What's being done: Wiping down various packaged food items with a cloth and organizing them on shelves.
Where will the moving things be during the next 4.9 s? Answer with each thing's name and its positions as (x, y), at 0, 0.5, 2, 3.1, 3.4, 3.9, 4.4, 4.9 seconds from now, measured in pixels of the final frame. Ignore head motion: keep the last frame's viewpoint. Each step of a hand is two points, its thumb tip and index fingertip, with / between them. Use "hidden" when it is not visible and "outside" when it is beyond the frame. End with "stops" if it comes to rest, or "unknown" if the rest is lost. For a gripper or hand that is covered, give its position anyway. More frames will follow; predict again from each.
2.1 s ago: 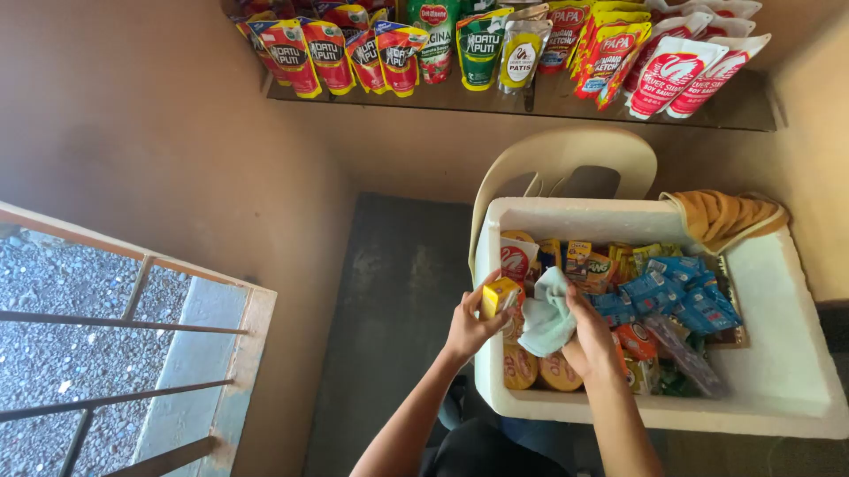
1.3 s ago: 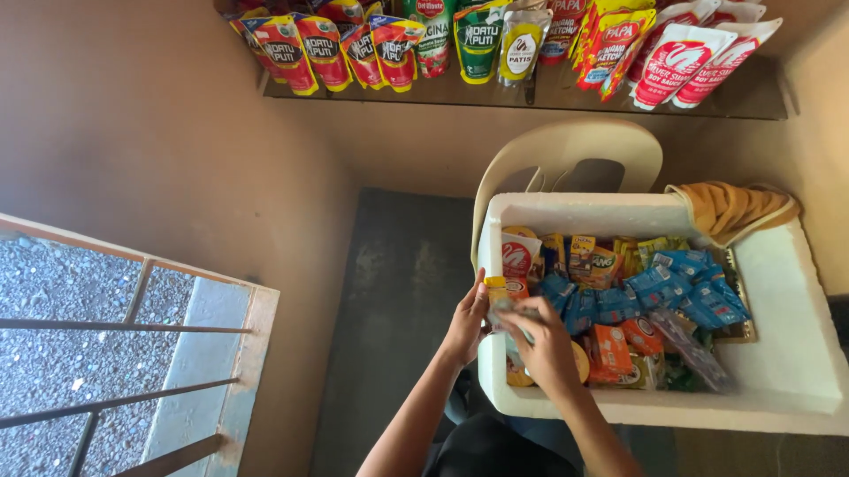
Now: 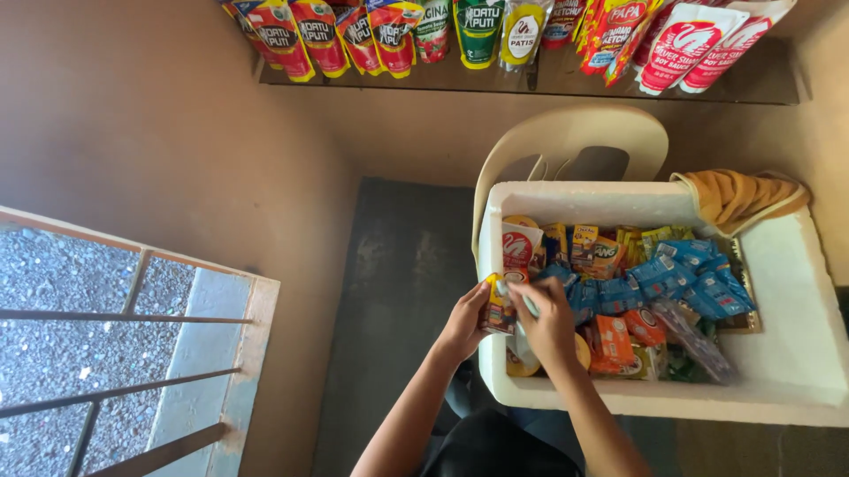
pale blue-green cloth: (524, 325) (519, 319) (516, 317) (541, 297) stops
small yellow drink carton: (497, 303) (496, 299) (496, 293) (613, 195) (772, 23) outside outside outside
left hand: (483, 282)/(505, 277) (486, 280)/(503, 272) (479, 270)/(508, 277) (601, 154)/(603, 143) outside outside outside outside
right hand: (511, 301)/(511, 289) (506, 298)/(503, 285) (512, 314)/(504, 284) (630, 198)/(630, 152) (790, 24)/outside outside outside outside

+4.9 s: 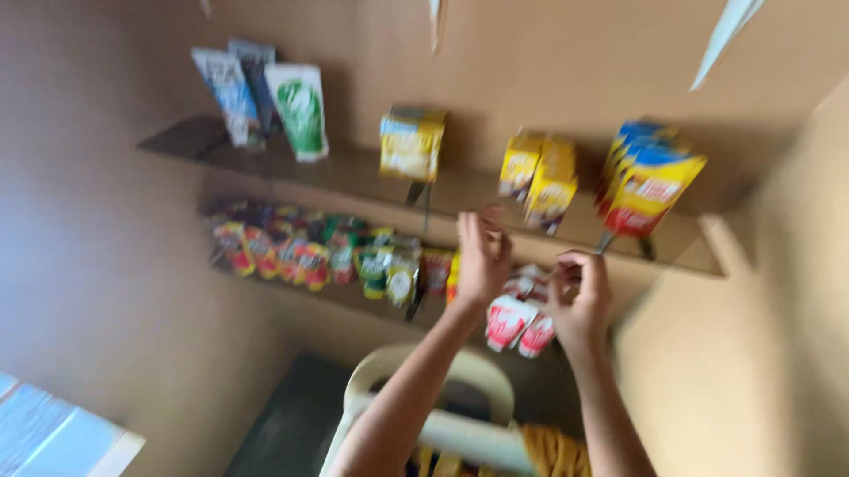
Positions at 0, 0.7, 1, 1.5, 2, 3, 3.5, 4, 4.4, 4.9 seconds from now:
small yellow drink carton: outside outside (441, 462) (407, 474) outside outside outside outside outside outside
left hand: (504, 234)/(498, 214) outside outside outside outside outside outside outside outside outside
right hand: (557, 273)/(563, 263) outside (442, 476)/(457, 462) outside outside outside outside outside outside outside

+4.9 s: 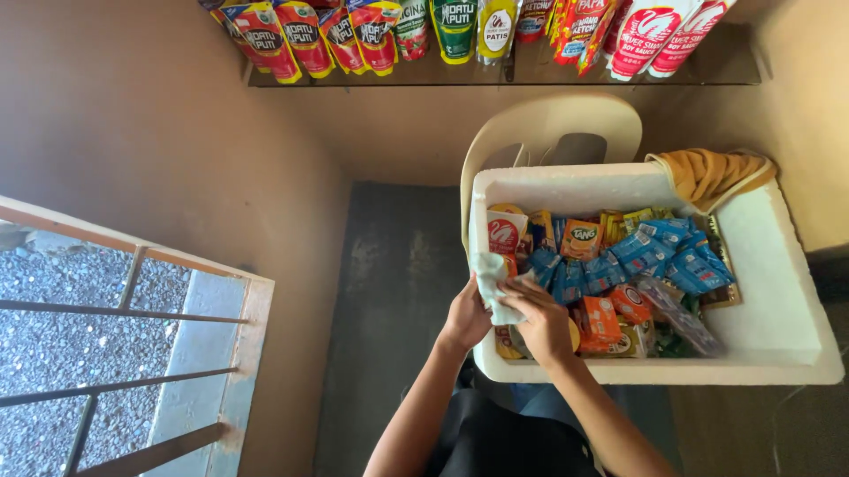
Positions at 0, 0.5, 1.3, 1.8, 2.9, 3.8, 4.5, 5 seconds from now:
pale blue-green cloth: (499, 289) (545, 284) (554, 288) (515, 307) (539, 282) (518, 274) (545, 284) (497, 305)
small yellow drink carton: (494, 289) (497, 289) (494, 292) (491, 291) (512, 293) (481, 283) (476, 296) (479, 281)
left hand: (475, 276)/(498, 268) (478, 264)/(503, 265) (479, 272)/(502, 277) (477, 271)/(497, 262) (524, 312)/(507, 266) (460, 264)/(482, 259) (466, 270)/(473, 271) (459, 265)/(493, 268)
right hand: (514, 307)/(499, 291) (556, 283)/(549, 265) (580, 285)/(575, 267) (526, 330)/(522, 291) (542, 283)/(536, 279) (521, 263)/(521, 253) (551, 267)/(553, 262) (494, 321)/(483, 304)

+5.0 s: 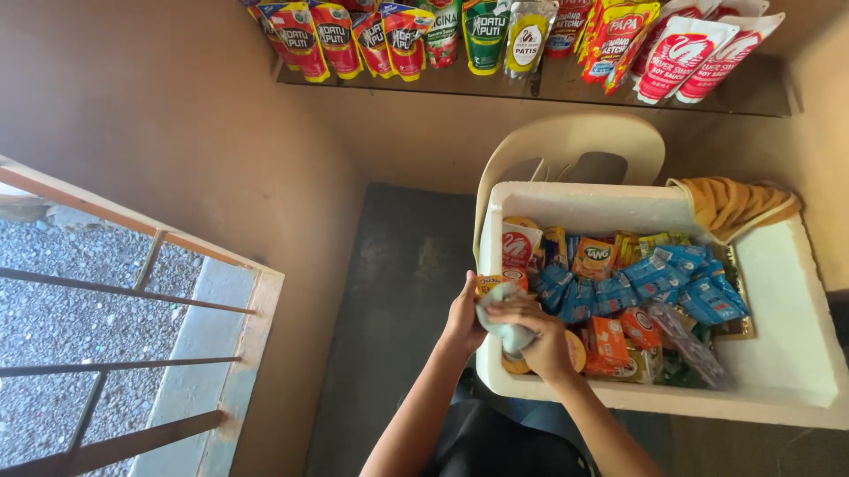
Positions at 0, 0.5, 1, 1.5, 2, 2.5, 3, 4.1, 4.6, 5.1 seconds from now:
pale blue-green cloth: (507, 318) (530, 294) (542, 325) (521, 316) (513, 280) (560, 309) stops
small yellow drink carton: (488, 291) (496, 283) (493, 286) (501, 272) (506, 273) (574, 226) outside outside hidden hidden
left hand: (470, 273)/(504, 279) (475, 279)/(474, 268) (495, 269)/(469, 242) (477, 255)/(482, 240) (516, 287)/(496, 238) (582, 211)/(554, 180) outside outside (583, 348)/(590, 339) (555, 355)/(566, 342)
right hand: (502, 333)/(492, 316) (512, 302)/(517, 286) (551, 308)/(542, 301) (518, 310)/(515, 300) (521, 278)/(533, 242) (622, 238)/(622, 206) outside outside (612, 319)/(604, 304) (616, 351)/(604, 342)

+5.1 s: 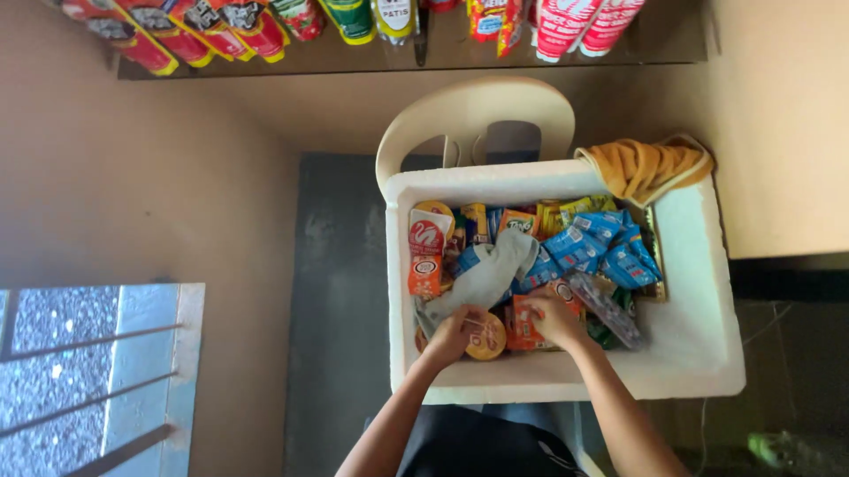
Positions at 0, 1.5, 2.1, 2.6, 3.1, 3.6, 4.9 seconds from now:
pale blue-green cloth: (483, 278) (499, 284) (499, 301) (423, 316) (425, 305) (428, 342) (431, 338)
small yellow drink carton: (475, 223) (464, 211) (405, 286) (384, 319) (390, 310) (393, 312) (421, 307)
left hand: (469, 327)/(479, 314) (466, 230)/(439, 196) (408, 311)/(379, 255) (396, 351)/(377, 288) (399, 340)/(386, 280) (401, 340)/(383, 280) (401, 330)/(386, 275)
right hand: (529, 315)/(520, 307) (529, 278)/(527, 271) (514, 292)/(512, 288) (423, 346)/(409, 305) (420, 345)/(417, 299) (435, 339)/(434, 325) (415, 329)/(424, 310)

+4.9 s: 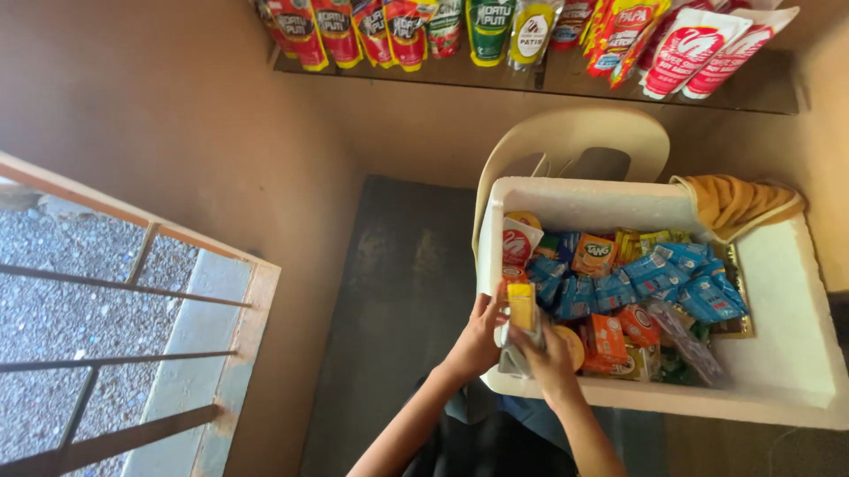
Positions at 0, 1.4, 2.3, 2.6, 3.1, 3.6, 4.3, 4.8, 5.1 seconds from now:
pale blue-green cloth: (515, 350) (516, 320) (554, 325) (519, 326) (524, 315) (547, 323) (514, 332) (551, 330) (522, 315)
small yellow drink carton: (521, 307) (502, 290) (493, 297) (496, 305) (502, 307) (501, 303) (503, 304) (514, 306) (500, 297)
left hand: (494, 330)/(491, 270) (485, 266)/(505, 268) (488, 273)/(499, 268) (482, 279)/(510, 290) (486, 282)/(510, 288) (501, 280)/(505, 276) (491, 277)/(503, 278) (520, 329)/(517, 282) (510, 318)/(497, 258)
right hand: (515, 328)/(517, 315) (513, 344)/(506, 329) (575, 306)/(580, 284) (509, 296)/(510, 282) (518, 292)/(517, 280) (565, 297)/(569, 288) (512, 310)/(509, 294) (551, 314)/(550, 299) (500, 304)/(504, 278)

